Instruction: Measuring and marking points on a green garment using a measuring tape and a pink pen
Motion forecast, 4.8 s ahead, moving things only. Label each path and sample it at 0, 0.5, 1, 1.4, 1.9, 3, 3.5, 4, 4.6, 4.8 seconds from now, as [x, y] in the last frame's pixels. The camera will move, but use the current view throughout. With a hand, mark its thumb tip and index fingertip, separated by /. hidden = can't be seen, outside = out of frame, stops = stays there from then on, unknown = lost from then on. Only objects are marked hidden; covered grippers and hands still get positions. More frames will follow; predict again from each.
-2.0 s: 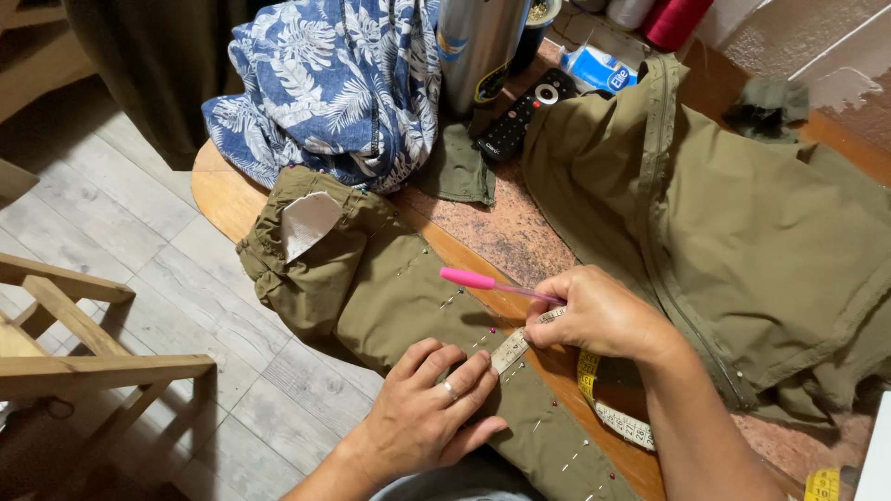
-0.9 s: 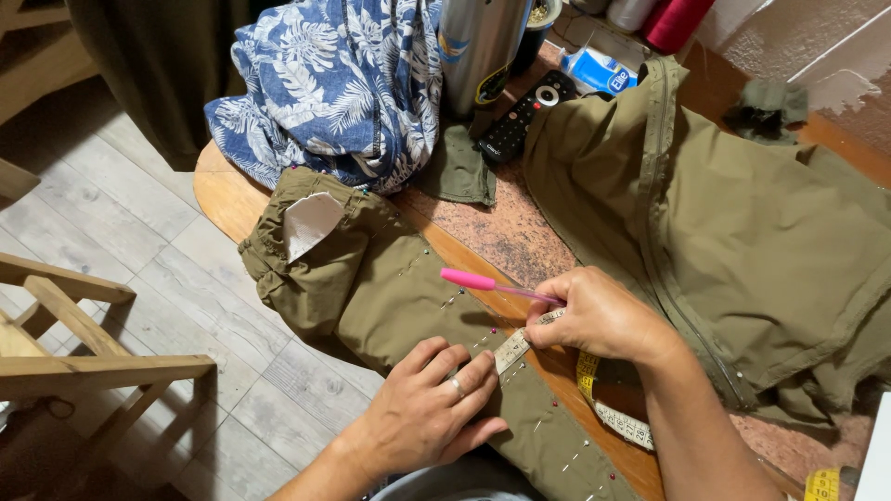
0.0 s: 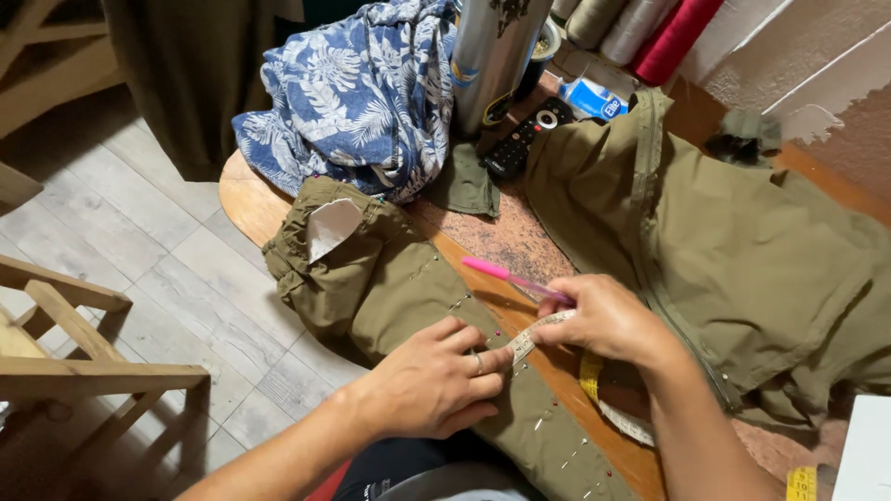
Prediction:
pink pen: [519, 281] [676, 265] [605, 415] [599, 413] [605, 412] [702, 414] [594, 346] [593, 384] [766, 467] [817, 491]
white and yellow measuring tape: [589, 373] [588, 334] [589, 331] [589, 329] [589, 330] [588, 320] [545, 330] [560, 359] [646, 401] [649, 367]
left hand: [500, 410]/[487, 387] [487, 369]/[491, 378] [489, 359]/[486, 376] [487, 362]/[486, 373] [485, 361]/[488, 373] [487, 361]/[490, 377] [511, 364]/[502, 351] [538, 377]/[550, 349] [545, 347]/[549, 344] [559, 302]/[563, 304]
right hand: [537, 337]/[547, 323] [638, 333]/[606, 337] [518, 383]/[524, 385] [515, 384]/[522, 384] [520, 384]/[526, 390] [600, 365]/[590, 358] [570, 338]/[574, 302] [571, 368]/[570, 348] [713, 464]/[728, 433] [741, 445]/[778, 424]

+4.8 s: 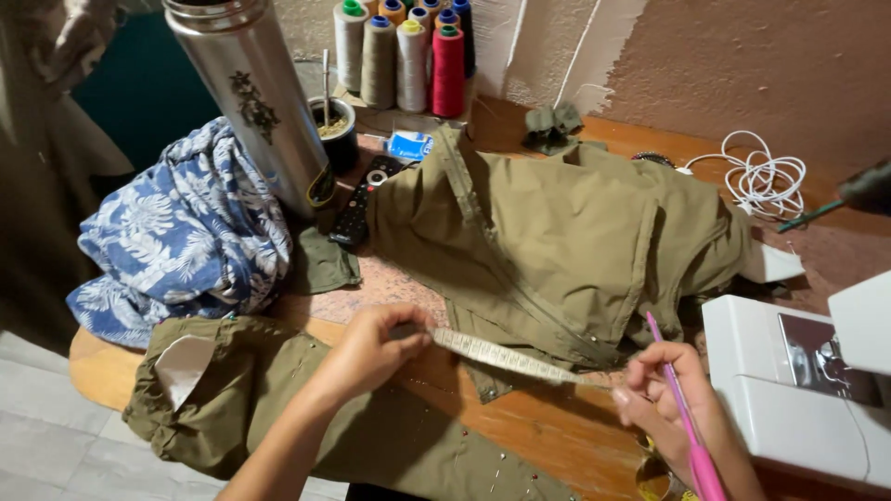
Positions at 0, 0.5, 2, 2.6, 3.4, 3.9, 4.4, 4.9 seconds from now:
pink pen: [685, 411] [674, 369] [643, 388] [637, 387] [628, 381] [635, 393] stops
white and yellow measuring tape: [522, 363] [566, 315] [549, 330] [557, 336] [548, 333] [546, 337] stops
left hand: [428, 339]/[430, 340] [468, 276]/[458, 281] [464, 280]/[451, 281] [467, 285]/[457, 283] [463, 285]/[451, 284] [464, 282]/[451, 283] [438, 282]/[436, 281] [443, 280]/[434, 273]
right hand: [620, 397]/[640, 364] [638, 348]/[650, 329] [621, 365]/[638, 360] [630, 369]/[638, 361] [617, 364]/[630, 359] [623, 384]/[639, 366] [618, 392]/[635, 371] [620, 394]/[635, 371]

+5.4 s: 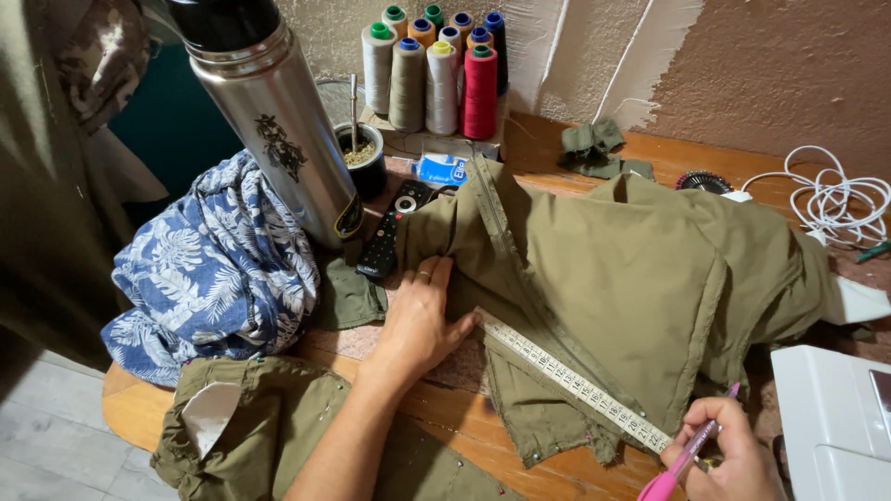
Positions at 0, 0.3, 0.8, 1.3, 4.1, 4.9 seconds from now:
pink pen: [689, 451] [694, 449] [711, 446] [710, 454] [698, 457] [704, 446]
left hand: [474, 314]/[448, 258] [480, 316]/[423, 260] [462, 335]/[445, 322] [492, 346]/[492, 307] [480, 319]/[468, 325] [482, 311]/[476, 319]
right hand: [671, 455]/[689, 427] [670, 455]/[689, 428] [683, 454]/[697, 433] [675, 472]/[687, 449] [671, 480]/[679, 444] [676, 462]/[685, 430]

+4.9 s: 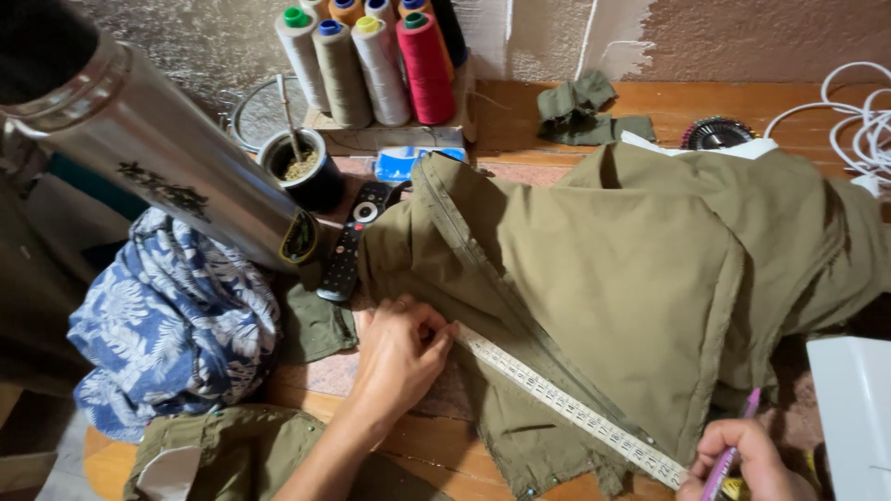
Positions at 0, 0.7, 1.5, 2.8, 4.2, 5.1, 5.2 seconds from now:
pink pen: [725, 459] [725, 468] [725, 465] hidden [501, 283] [466, 325] [460, 299]
white and yellow measuring tape: [574, 411] [575, 410] [574, 410] [578, 427] [527, 419] [564, 417] [563, 409]
left hand: [450, 329]/[445, 338] [455, 332]/[445, 336] [457, 330]/[433, 345] [474, 399]/[468, 346] [481, 397]/[463, 345] [482, 395]/[473, 345] [480, 401]/[473, 351]

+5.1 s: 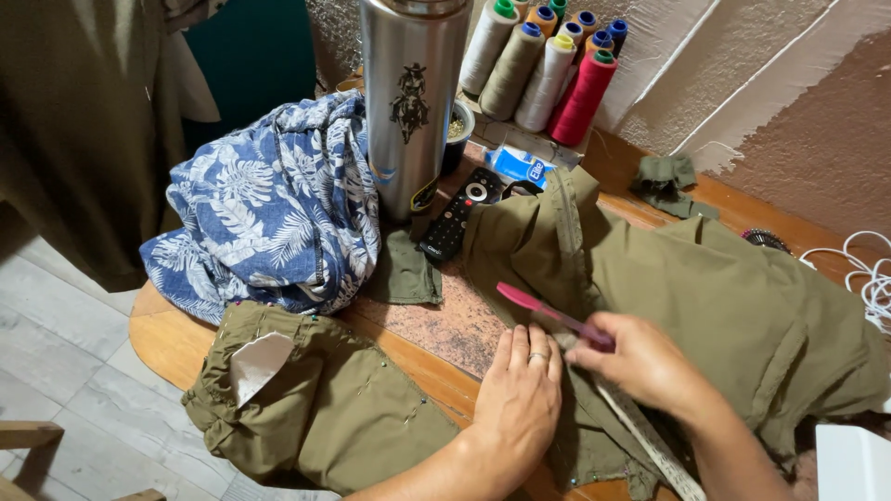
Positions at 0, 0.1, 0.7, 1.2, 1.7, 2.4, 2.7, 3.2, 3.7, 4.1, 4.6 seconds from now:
pink pen: [557, 316] [562, 292] [509, 270] stops
white and yellow measuring tape: [633, 417] [638, 409] [633, 393] stops
left hand: [552, 381]/[551, 336] [550, 385]/[551, 341] [548, 398]/[544, 353] stops
right hand: [569, 353]/[588, 354] [573, 330]/[578, 331] [535, 291]/[539, 293] [534, 293]/[542, 294] stops

